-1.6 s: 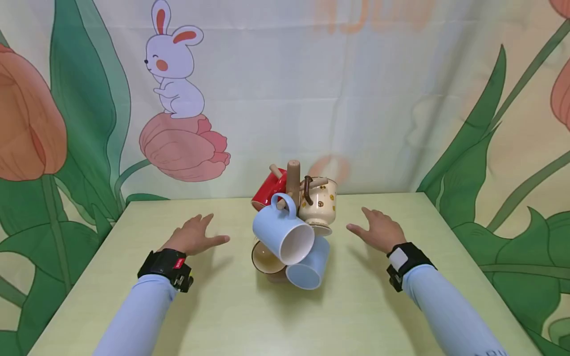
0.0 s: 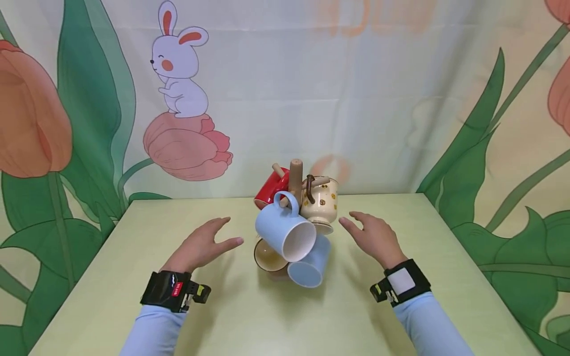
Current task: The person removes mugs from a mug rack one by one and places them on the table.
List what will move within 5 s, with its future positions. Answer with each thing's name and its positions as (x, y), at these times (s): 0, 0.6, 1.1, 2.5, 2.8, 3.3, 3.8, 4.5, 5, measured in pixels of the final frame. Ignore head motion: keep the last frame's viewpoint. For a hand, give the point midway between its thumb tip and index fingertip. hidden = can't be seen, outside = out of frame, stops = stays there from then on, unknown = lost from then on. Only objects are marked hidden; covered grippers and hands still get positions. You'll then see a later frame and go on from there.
cream patterned mug with brown handle: (320, 202) (320, 202) (320, 202) (320, 202) (320, 202) (322, 199) (339, 193) (353, 198) (343, 208)
right hand: (333, 212) (331, 208) (327, 206) (313, 195) (312, 196) (316, 194) (331, 185) (345, 188) (336, 202)

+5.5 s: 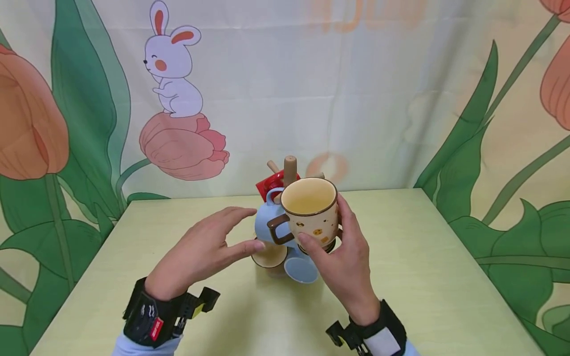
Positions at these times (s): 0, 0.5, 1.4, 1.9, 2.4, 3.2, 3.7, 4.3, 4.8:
cream patterned mug with brown handle: (311, 214) (302, 216) (226, 186) (188, 196) (169, 212) (162, 226) stops
left hand: (257, 222) (275, 227) (203, 197) (181, 201) (168, 211) (164, 226) (161, 223) (181, 196) (224, 184)
right hand: (307, 210) (297, 214) (336, 206) (336, 211) unknown

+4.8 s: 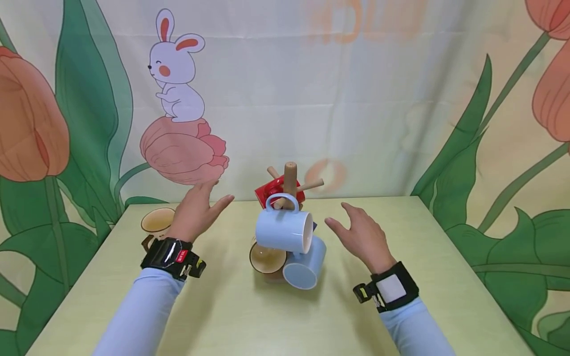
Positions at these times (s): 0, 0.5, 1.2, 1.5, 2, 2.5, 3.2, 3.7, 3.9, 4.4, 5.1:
left hand: (224, 188) (253, 172) (272, 172) (272, 175) (270, 177) stops
right hand: (324, 209) (310, 185) (302, 182) (303, 180) (300, 175) (301, 176) (285, 203) (285, 203) (286, 202) (297, 193) (299, 185)

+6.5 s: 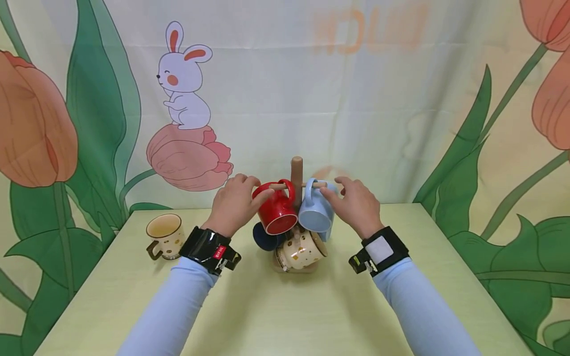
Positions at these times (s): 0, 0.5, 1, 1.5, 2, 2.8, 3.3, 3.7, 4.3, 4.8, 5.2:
light blue mug: (316, 210) (316, 210) (316, 210) (317, 206) (318, 206) (335, 203) (351, 215) (351, 228) (328, 241) (304, 254) (297, 259)
left hand: (262, 188) (236, 207) (239, 248) (239, 250) (239, 251) (241, 260) (242, 265) (246, 264) (260, 261) (281, 263) (279, 267)
right hand: (317, 184) (325, 194) (315, 200) (310, 201) (313, 200) (328, 197) (344, 211) (342, 223) (320, 239) (299, 250) (292, 254)

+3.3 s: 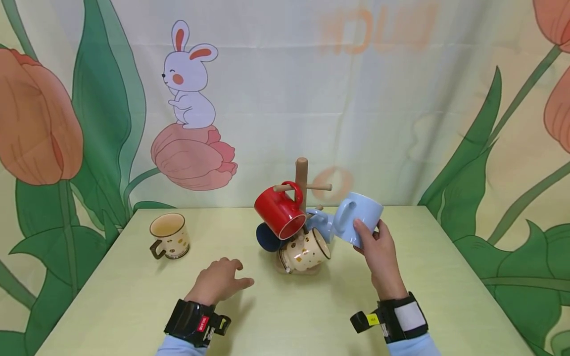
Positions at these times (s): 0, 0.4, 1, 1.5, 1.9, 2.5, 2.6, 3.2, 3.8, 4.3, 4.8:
light blue mug: (358, 219) (357, 233) (332, 246) (308, 259) (301, 263) (292, 265) (288, 266) (248, 260) (221, 234) (213, 230) (208, 235)
left hand: (245, 265) (249, 265) (263, 263) (284, 264) (282, 269) (268, 268) (262, 269) (229, 263) (211, 241) (206, 237) (201, 238)
right hand: (349, 213) (346, 225) (324, 241) (303, 252) (296, 256) (305, 247) (316, 241) (340, 242) (337, 249) stops

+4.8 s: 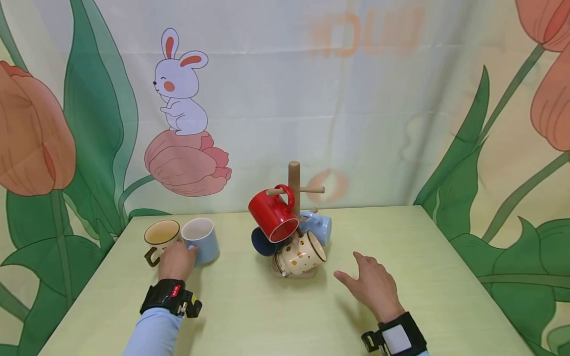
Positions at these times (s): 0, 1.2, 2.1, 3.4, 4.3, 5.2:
left hand: (197, 244) (198, 245) (204, 233) (247, 199) (269, 194) (271, 195)
right hand: (333, 253) (331, 255) (331, 253) (319, 211) (304, 190) (303, 189)

